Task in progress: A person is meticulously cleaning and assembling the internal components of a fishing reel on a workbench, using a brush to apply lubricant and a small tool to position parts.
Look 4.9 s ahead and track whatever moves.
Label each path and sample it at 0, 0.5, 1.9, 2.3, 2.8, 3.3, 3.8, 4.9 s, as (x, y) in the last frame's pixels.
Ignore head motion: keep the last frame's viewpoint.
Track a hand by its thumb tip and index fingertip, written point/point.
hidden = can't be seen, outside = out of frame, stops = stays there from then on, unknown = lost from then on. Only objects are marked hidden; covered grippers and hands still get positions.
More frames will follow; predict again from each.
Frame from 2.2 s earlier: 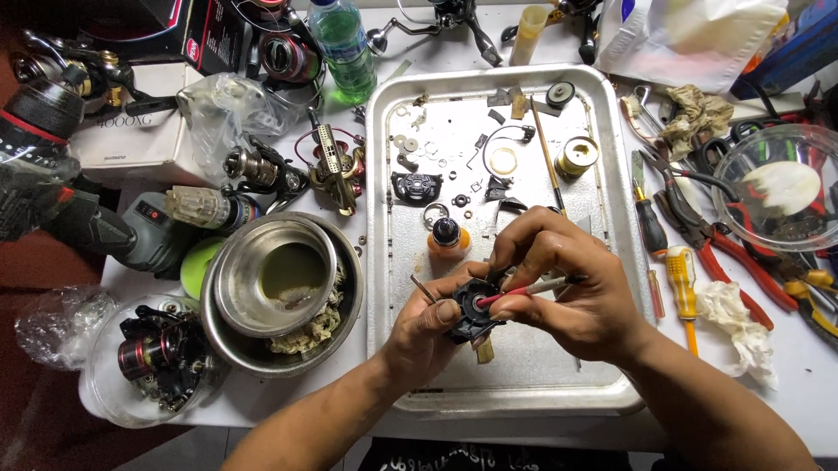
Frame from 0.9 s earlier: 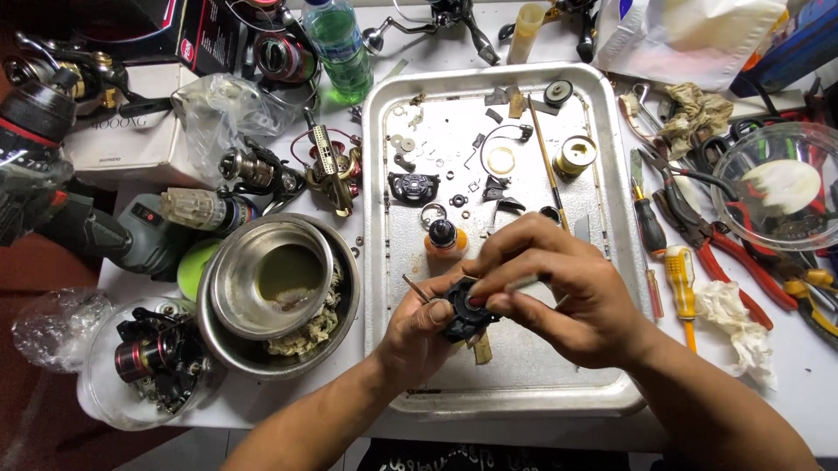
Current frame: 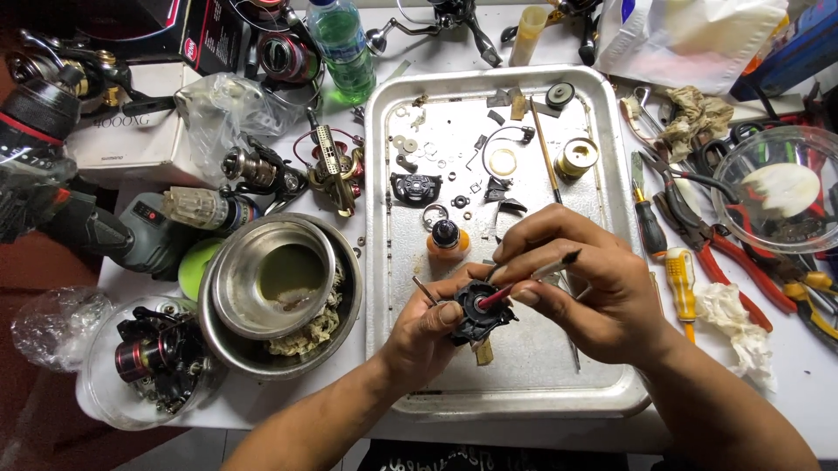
right hand: (522, 290)/(502, 280) (517, 270)/(498, 269) (517, 291)/(503, 283) (519, 289)/(493, 284) (515, 275)/(489, 279) (520, 281)/(496, 277) (513, 290)/(513, 280) (521, 283)/(502, 277)

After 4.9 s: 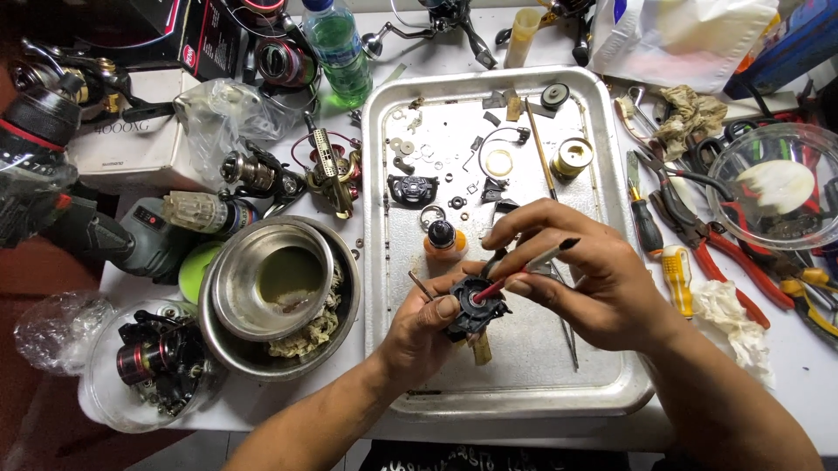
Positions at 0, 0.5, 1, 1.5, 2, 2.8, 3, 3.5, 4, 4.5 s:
red-handled small brush: (524, 271) (528, 280) (505, 298) (504, 290) (522, 269) (544, 293) (548, 298) (547, 304) (546, 298) (549, 307)
black reel side cover: (477, 302) (477, 302) (476, 299) (475, 298) (476, 303) (484, 314) (484, 314) (483, 316) (485, 319) (488, 323)
left hand: (454, 303)/(493, 278) (455, 307)/(492, 294) (453, 302)/(493, 277) (452, 303)/(491, 277) (453, 301)/(499, 281) (461, 318)/(497, 298) (463, 318)/(501, 300) (458, 316)/(505, 304) (460, 315)/(508, 288) (461, 317)/(507, 312)
right hand: (515, 281)/(496, 275) (504, 297)/(512, 285) (519, 285)/(494, 272) (501, 300)/(493, 283) (510, 280)/(495, 274) (515, 297)/(541, 300) (519, 304)/(531, 300) (513, 308)/(540, 304) (516, 302)/(535, 306) (522, 317)/(532, 312)

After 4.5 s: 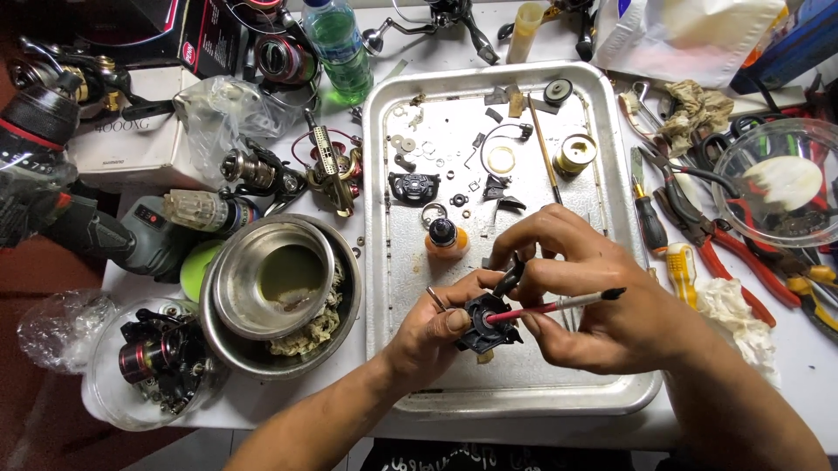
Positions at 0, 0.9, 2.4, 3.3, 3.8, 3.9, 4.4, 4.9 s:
red-handled small brush: (551, 306) (549, 304) (548, 304) (547, 306) (544, 300) (545, 300) (539, 295) (545, 301)
left hand: (462, 316)/(509, 311) (461, 318)/(507, 317) (461, 319)/(506, 319) (464, 317)/(508, 315) (466, 321)/(516, 290) (464, 318)/(512, 313) (464, 315)/(513, 288) (471, 324)/(510, 315)
right hand: (523, 317)/(534, 312) (519, 315)/(528, 311) (511, 314)/(521, 299) (501, 312)/(502, 316) (509, 316)/(525, 311) (500, 310)/(489, 301) (499, 316)/(510, 305) (495, 313)/(496, 313)

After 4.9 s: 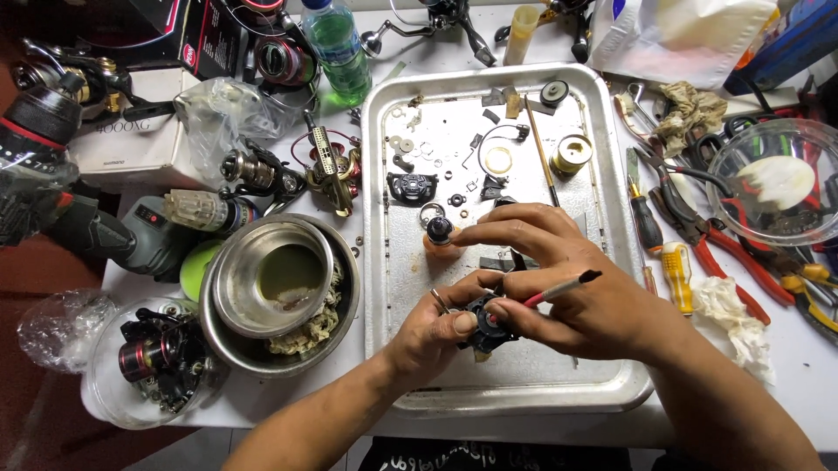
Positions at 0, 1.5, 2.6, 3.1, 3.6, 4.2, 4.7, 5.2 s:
red-handled small brush: (541, 297) (538, 294) (539, 294) (540, 299) (542, 303) (589, 235) (564, 303) (524, 322)
black reel body with shaft and foot: (477, 315) (474, 309) (476, 313) (476, 309) (477, 310) (461, 312) (450, 315) (446, 309)
black reel side cover: (488, 323) (486, 313) (490, 319) (485, 316) (489, 316) (466, 296) (456, 292) (444, 292)
left hand: (469, 321)/(507, 312) (467, 312)/(509, 278) (468, 317)/(514, 286) (465, 316)/(507, 305) (466, 312)/(508, 305) (436, 287)/(486, 271) (425, 289)/(474, 272) (407, 283)/(475, 272)
right hand: (492, 309)/(493, 310) (508, 306)/(519, 300) (501, 313)/(513, 303) (496, 306)/(486, 295) (499, 306)/(529, 307) (556, 241)/(558, 254) (539, 321)/(557, 319) (512, 328)/(516, 318)

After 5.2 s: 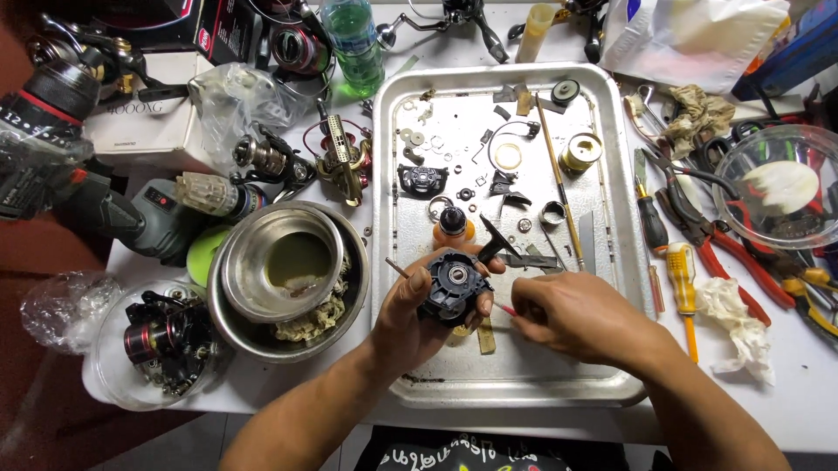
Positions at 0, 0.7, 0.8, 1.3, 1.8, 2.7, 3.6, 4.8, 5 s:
red-handled small brush: (530, 315) (529, 331) (529, 330) (522, 326) (539, 328) hidden (565, 331) stops
black reel body with shaft and foot: (457, 298) (464, 302) (465, 301) (467, 302) (470, 305) (489, 326) (481, 309) stops
black reel side cover: (456, 281) (467, 288) (469, 287) (471, 289) (475, 289) (521, 331) (562, 301) (541, 327) (545, 320)
left hand: (420, 271)/(485, 263) (429, 280)/(494, 273) (431, 282)/(497, 272) (435, 287)/(498, 277) (440, 283)/(503, 271) (502, 334)/(531, 312) (467, 292)/(508, 255) (509, 323)/(516, 261) (481, 327)/(504, 254)
right hand: (518, 321)/(522, 311) (516, 335)/(512, 315) (515, 337)/(511, 312) (518, 337)/(516, 321) (517, 342)/(519, 320) (532, 351)/(507, 292) (543, 336)/(564, 276) (529, 354)/(531, 298) (527, 342)/(545, 292)

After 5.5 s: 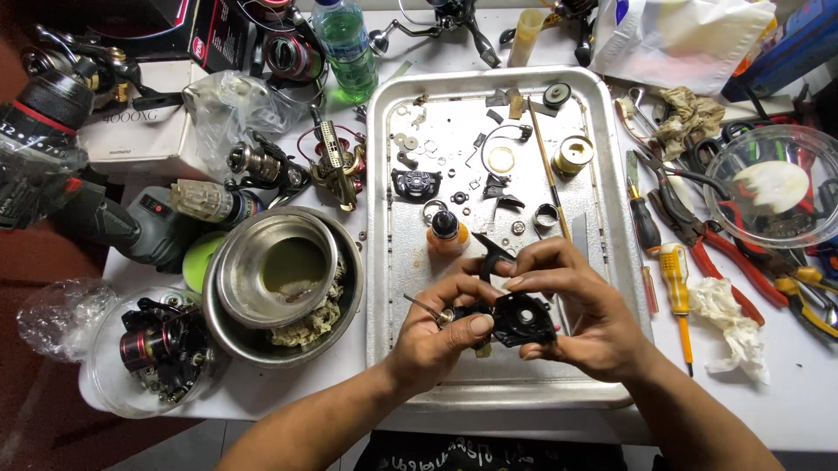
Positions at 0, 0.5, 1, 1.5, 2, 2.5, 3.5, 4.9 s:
red-handled small brush: (551, 330) (551, 330) (551, 330) (551, 330) (551, 330) (531, 327) (632, 305) (586, 339)
black reel body with shaft and foot: (474, 314) (479, 321) (493, 348) (491, 351) (489, 332) (466, 315) (477, 318) (483, 316)
black reel side cover: (522, 319) (521, 321) (521, 339) (518, 340) (503, 319) (476, 313) (504, 308) (502, 306)
left hand: (485, 321)/(495, 305) (485, 319)/(501, 310) (487, 339)/(524, 322) (487, 344)/(537, 321) (478, 316)/(515, 307) (441, 326)/(484, 308) (489, 309)/(497, 304) (487, 305)/(505, 298)
right hand: (530, 354)/(516, 290) (525, 355)/(509, 290) (529, 376)/(506, 309) (529, 375)/(500, 299) (569, 332)/(534, 281) (510, 338)/(515, 319) (621, 320)/(587, 307) (563, 340)/(540, 329)

